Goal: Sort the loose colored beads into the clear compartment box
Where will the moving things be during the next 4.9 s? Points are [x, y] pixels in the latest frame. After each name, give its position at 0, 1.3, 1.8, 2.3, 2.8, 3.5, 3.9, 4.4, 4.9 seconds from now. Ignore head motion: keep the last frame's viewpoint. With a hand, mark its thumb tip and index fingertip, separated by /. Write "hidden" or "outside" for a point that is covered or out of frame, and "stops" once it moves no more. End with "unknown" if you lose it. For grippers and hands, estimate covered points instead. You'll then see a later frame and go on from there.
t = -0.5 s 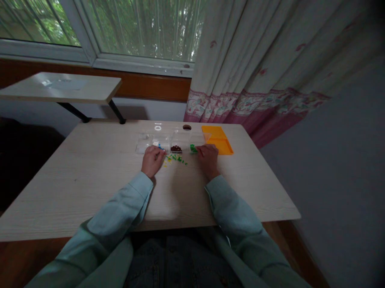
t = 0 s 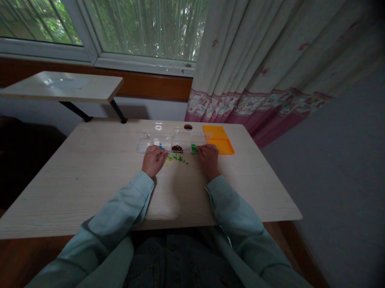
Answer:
small green bead: hidden hidden [167, 159] [174, 156] [175, 159] [197, 148] [199, 148] hidden hidden
left hand: [166, 152]/[167, 154] [167, 159]/[167, 157] [167, 159]/[166, 159] [172, 157]/[172, 161] [174, 159]/[173, 163] [168, 155]/[168, 158] [168, 154]/[167, 158] [169, 158]/[170, 157] [169, 159]/[169, 158]
right hand: [198, 148]/[197, 148] [197, 148]/[196, 148] [196, 149]/[196, 148] [180, 161]/[177, 158] [177, 163]/[174, 161] [198, 149]/[197, 149] stops

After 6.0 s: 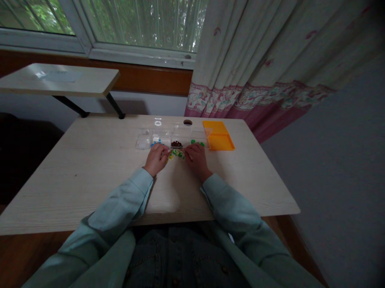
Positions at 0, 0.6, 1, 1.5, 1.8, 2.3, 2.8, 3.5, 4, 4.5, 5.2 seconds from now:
small green bead: [170, 150] [174, 154] [174, 155] [201, 142] [199, 142] hidden hidden hidden hidden hidden hidden
left hand: [169, 151]/[168, 153] [172, 153]/[172, 157] [173, 153]/[172, 158] [167, 149]/[166, 154] [167, 149]/[166, 153] [173, 158]/[170, 156] [170, 159]/[170, 158] [171, 158]/[170, 157] [171, 156]/[171, 156] [171, 153]/[170, 156] [173, 154]/[172, 157]
right hand: [184, 152]/[182, 151] [176, 158]/[173, 155] [176, 158]/[174, 157] [202, 142]/[202, 143] [201, 143]/[200, 144] [200, 143]/[199, 144] [200, 143]/[199, 144] [199, 143]/[198, 145] [196, 145]/[195, 146] [177, 158]/[174, 154] [176, 158]/[174, 156]

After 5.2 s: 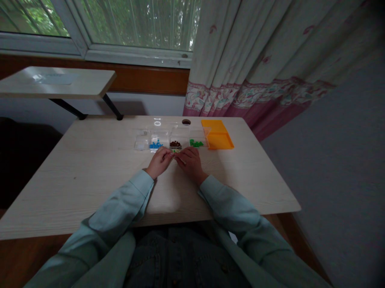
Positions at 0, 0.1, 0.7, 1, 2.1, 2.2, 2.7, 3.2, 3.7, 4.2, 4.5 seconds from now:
small green bead: [174, 155] [174, 155] [174, 155] [174, 155] [201, 141] [201, 141] hidden hidden hidden hidden hidden
right hand: [176, 158]/[174, 156] [176, 158]/[174, 156] [176, 158]/[174, 156] [176, 158]/[174, 156] [202, 140]/[203, 144] [202, 140]/[203, 144] [200, 141]/[201, 145] stops

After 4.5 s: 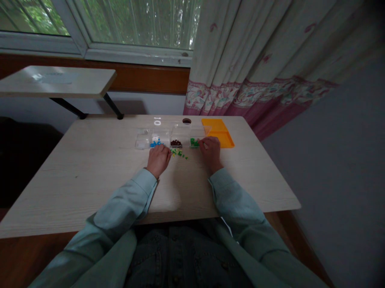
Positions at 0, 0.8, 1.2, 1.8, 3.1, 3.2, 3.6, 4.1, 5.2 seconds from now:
left hand: [171, 154]/[169, 154] [171, 150]/[171, 153] [174, 151]/[172, 155] [173, 151]/[173, 157] [178, 157]/[176, 151] [178, 157]/[175, 151] [172, 153]/[173, 151] stops
right hand: [199, 141]/[200, 144] [177, 155]/[174, 150] [177, 156]/[175, 152] [177, 156]/[175, 155] [198, 141]/[197, 143] [197, 142]/[197, 143] [197, 142]/[196, 143] [197, 142]/[196, 143] [177, 155]/[176, 153]

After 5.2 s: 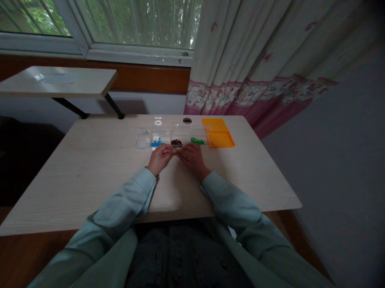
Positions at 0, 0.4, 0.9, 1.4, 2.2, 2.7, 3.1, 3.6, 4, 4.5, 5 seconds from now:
small green bead: [175, 151] [177, 152] [199, 141] [201, 140] hidden hidden hidden hidden hidden hidden hidden
small green bead: hidden hidden hidden hidden hidden [174, 153] [172, 150] [175, 151] [175, 152] [198, 140] [199, 140]
right hand: [177, 155]/[177, 153] [178, 155]/[176, 153] [200, 141]/[198, 142] [201, 141]/[199, 141] [200, 141]/[199, 140] [199, 141]/[198, 141] [195, 143]/[194, 142] [177, 155]/[175, 151] [177, 155]/[174, 152] [198, 141]/[197, 142] [201, 141]/[198, 140]

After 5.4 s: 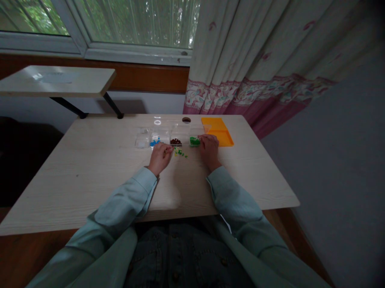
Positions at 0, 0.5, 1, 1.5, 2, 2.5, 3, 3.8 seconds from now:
small green bead: hidden hidden hidden [176, 153] [175, 150] [173, 150] [175, 151] [196, 140]
left hand: [172, 149]/[173, 150] [178, 155]/[176, 151] [176, 155]/[175, 152] [177, 154]/[174, 153] [175, 151]/[174, 151] [173, 149]/[171, 146] [174, 150]/[173, 147] [170, 148]/[172, 146]
right hand: [201, 140]/[198, 137] [199, 140]/[196, 138] [199, 140]/[196, 138] [199, 140]/[195, 138] [194, 142]/[191, 140] [178, 153]/[174, 150] [177, 154]/[174, 152] [197, 140]/[196, 140]

